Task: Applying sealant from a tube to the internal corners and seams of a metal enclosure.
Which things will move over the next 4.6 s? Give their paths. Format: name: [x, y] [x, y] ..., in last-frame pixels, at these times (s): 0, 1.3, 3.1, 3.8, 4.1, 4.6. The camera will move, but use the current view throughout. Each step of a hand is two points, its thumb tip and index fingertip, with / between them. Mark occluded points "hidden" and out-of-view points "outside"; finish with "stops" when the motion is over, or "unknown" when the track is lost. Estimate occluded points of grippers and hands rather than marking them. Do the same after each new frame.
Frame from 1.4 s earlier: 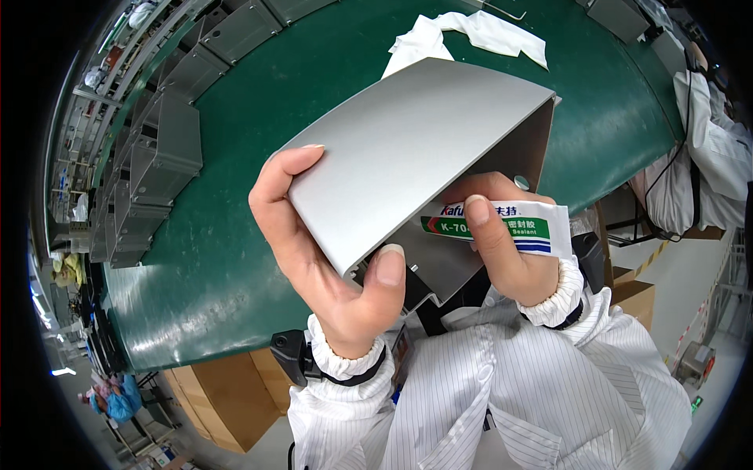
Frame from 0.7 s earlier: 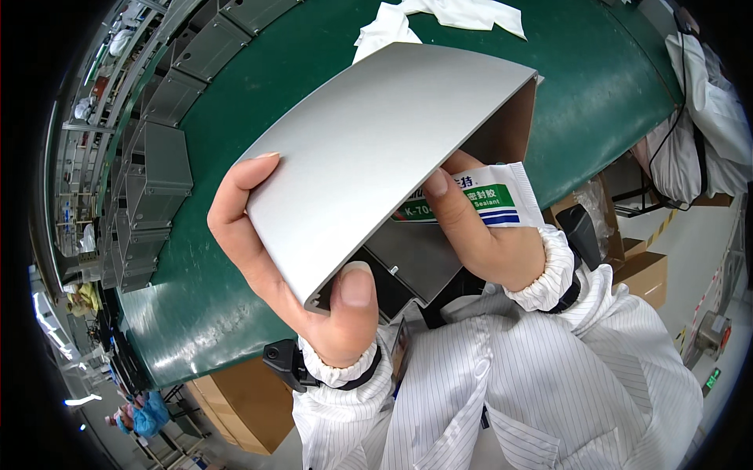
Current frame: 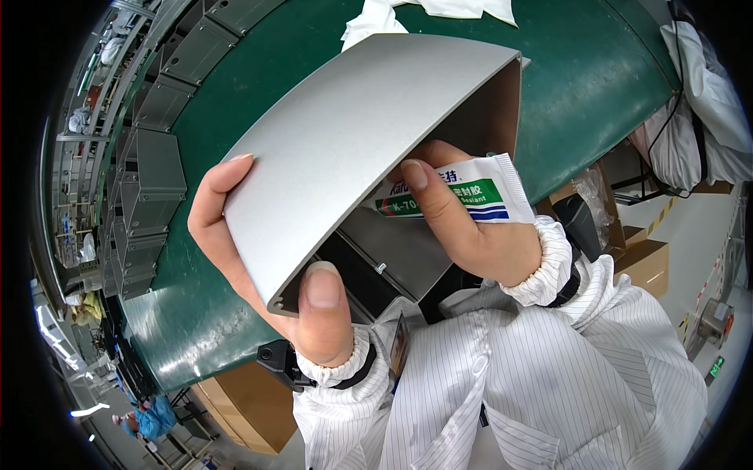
gray metal enclosure: [374, 159] [373, 164] [387, 155] [398, 145] stops
white and green sealant tube: [456, 193] [457, 197] [468, 187] [472, 181] [473, 180] [478, 175]
left hand: [332, 266]/[229, 160] [333, 265]/[230, 161] [361, 227]/[246, 124] [379, 186]/[264, 103] [381, 191]/[265, 100] [393, 192]/[265, 103]
right hand: [398, 176]/[418, 204] [412, 174]/[444, 215] [427, 159]/[451, 185] [447, 147]/[460, 171] [442, 150]/[463, 172] [444, 147]/[473, 176]

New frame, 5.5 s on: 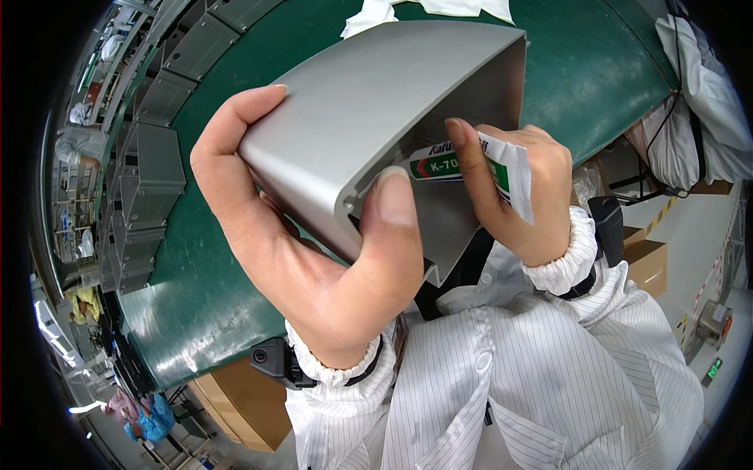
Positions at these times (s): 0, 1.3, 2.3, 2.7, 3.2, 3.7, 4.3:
gray metal enclosure: [391, 139] [373, 127] [392, 121] [370, 133] [354, 144] [364, 101] [373, 98]
white and green sealant tube: [475, 167] [488, 147] [480, 132] [442, 143] [426, 141] [440, 109] [429, 147]
left hand: [369, 163]/[281, 77] [334, 162]/[276, 78] [365, 60]/[273, 31] [187, 150]/[233, 75] [210, 255]/[224, 137] [414, 238]/[269, 170] [404, 235]/[262, 166]
right hand: [442, 133]/[473, 169] [453, 114]/[477, 147] [436, 106]/[472, 121] [413, 117]/[446, 131] [399, 113]/[442, 125] [406, 89]/[449, 106] [406, 125]/[442, 151]

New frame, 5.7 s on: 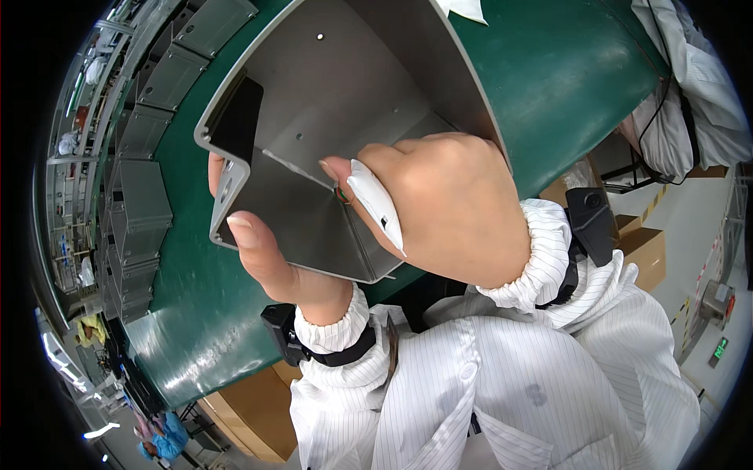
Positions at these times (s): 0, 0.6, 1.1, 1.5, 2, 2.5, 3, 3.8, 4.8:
gray metal enclosure: [347, 135] [324, 147] [325, 149] [329, 149] [331, 149] [336, 149] [342, 146] [351, 143] [362, 132]
white and green sealant tube: [371, 200] [342, 144] [354, 141] [363, 141] [366, 141] [376, 142] [380, 144] [394, 143] [439, 167]
left hand: [207, 221]/[250, 144] [212, 172]/[252, 115] [232, 165]/[269, 108] [225, 165]/[253, 110] [229, 165]/[251, 111] [250, 160]/[251, 114] [259, 159]/[259, 115] [278, 157]/[258, 118] [313, 161]/[259, 107]
right hand: [347, 175]/[387, 187] [317, 144]/[365, 150] [311, 139]/[382, 150] [317, 136]/[374, 140] [317, 136]/[374, 140] [328, 133]/[384, 139] [332, 131]/[390, 143] [379, 143]/[396, 144] [395, 143]/[403, 145]

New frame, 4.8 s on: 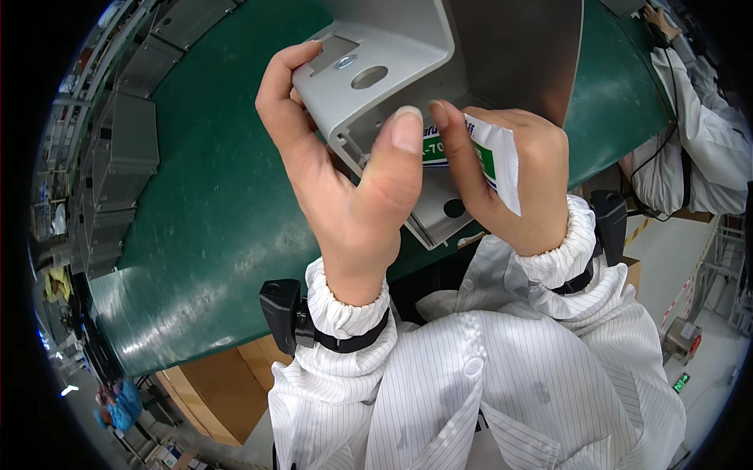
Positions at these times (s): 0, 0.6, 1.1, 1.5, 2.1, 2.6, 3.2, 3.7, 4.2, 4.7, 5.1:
gray metal enclosure: [438, 94] [436, 101] [432, 104] [434, 107] [435, 102] [436, 101] [427, 99] [427, 67] [417, 74] stops
white and green sealant tube: [480, 153] [477, 144] [484, 132] [494, 125] [518, 110] [531, 100] [532, 97] [543, 88] [549, 84] [548, 87] [544, 76]
left hand: [398, 103]/[314, 44] [395, 104]/[327, 42] [410, 76]/[327, 30] [426, 90]/[341, 32] [442, 100]/[343, 24] [468, 93]/[335, 21] [478, 84]/[316, 13] [461, 63]/[320, 12] [466, 70]/[312, 13] [474, 74]/[318, 12] [473, 78]/[319, 13]
right hand: [442, 120]/[445, 124] [447, 108]/[452, 117] [447, 98]/[465, 106] [439, 99]/[467, 100] [503, 93]/[495, 71] [514, 82]/[507, 59] [485, 62]/[515, 67] [491, 56]/[517, 63] [489, 57]/[518, 64] [529, 72]/[517, 53] [527, 75]/[513, 48]

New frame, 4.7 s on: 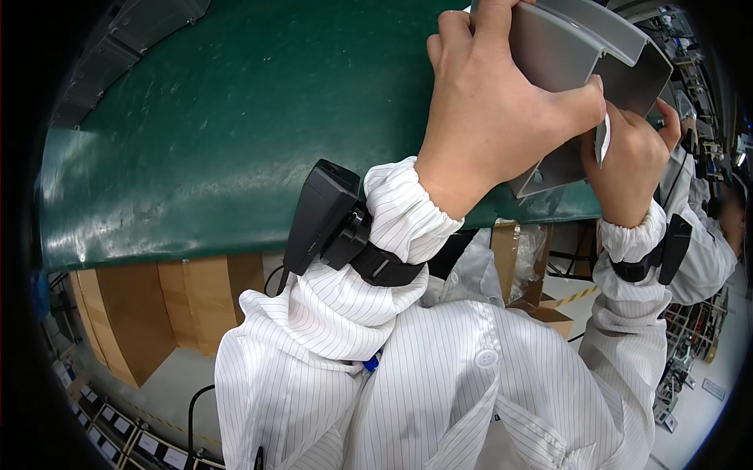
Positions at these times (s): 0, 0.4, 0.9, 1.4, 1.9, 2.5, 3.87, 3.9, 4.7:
gray metal enclosure: [569, 80] [569, 79] [567, 81] [563, 101] [561, 106] [605, 113] [581, 108] [581, 108] [568, 101]
white and green sealant tube: [602, 137] [601, 129] [597, 124] [541, 121] [533, 121] [539, 120] [556, 170] [557, 170] [562, 159]
left hand: [598, 101]/outside [596, 103]/outside [564, 122]/[511, 1] [535, 99]/outside [535, 105]/outside [631, 164]/[603, 23] [585, 125]/[575, 32] [584, 125]/[573, 31] [565, 130]/[556, 43]
right hand: [594, 121]/[593, 104] [588, 122]/[590, 99] [578, 92]/[591, 108] [521, 114]/[529, 104] [523, 100]/[527, 95] [530, 100]/[536, 101] [554, 130]/[563, 122] [555, 130]/[564, 122] [534, 137]/[546, 123]

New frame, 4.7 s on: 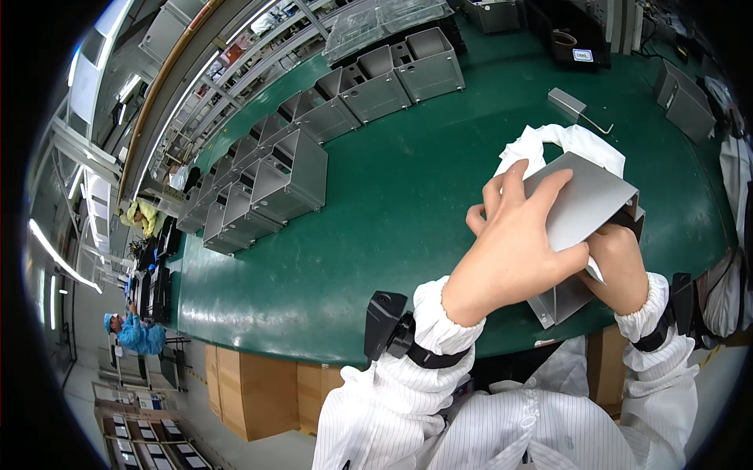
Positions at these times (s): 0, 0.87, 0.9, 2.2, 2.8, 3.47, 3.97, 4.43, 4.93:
gray metal enclosure: [571, 229] [567, 227] [567, 227] [524, 243] [508, 250] stops
white and green sealant tube: [594, 269] [569, 243] [566, 243] [523, 272] [524, 273] [528, 277] [532, 275] [532, 277] [538, 278]
left hand: [569, 257]/[552, 178] [552, 252]/[474, 172] [550, 250]/[475, 170] [491, 262]/[433, 190] [481, 289]/[431, 201] [483, 286]/[434, 201] [483, 285]/[436, 200] [484, 287]/[440, 200] [486, 285]/[442, 200]
right hand: [567, 260]/[575, 244] [545, 244]/[556, 229] [543, 242]/[556, 229] [510, 262]/[526, 273] [500, 255]/[511, 263] [510, 263]/[512, 263] [512, 260]/[517, 261] [510, 259]/[524, 266] [518, 259]/[533, 269]

